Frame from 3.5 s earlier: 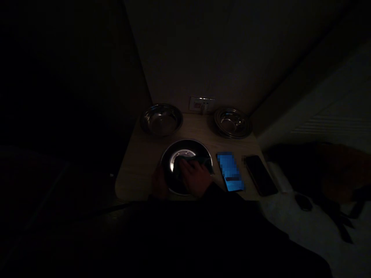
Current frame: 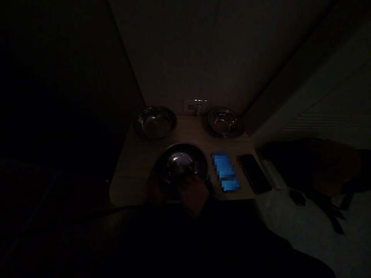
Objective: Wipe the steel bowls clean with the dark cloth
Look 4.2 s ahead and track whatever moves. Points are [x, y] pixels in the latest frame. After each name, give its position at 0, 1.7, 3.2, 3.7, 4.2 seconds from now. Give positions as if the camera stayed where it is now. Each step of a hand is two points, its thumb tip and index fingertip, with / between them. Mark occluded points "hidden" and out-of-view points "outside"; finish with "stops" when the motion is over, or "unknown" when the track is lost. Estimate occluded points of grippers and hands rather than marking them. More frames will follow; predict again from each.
right hand: [179, 191]/[177, 190] [180, 198]/[174, 189] [175, 201]/[170, 188] [184, 200]/[178, 190] [184, 198]/[178, 189]

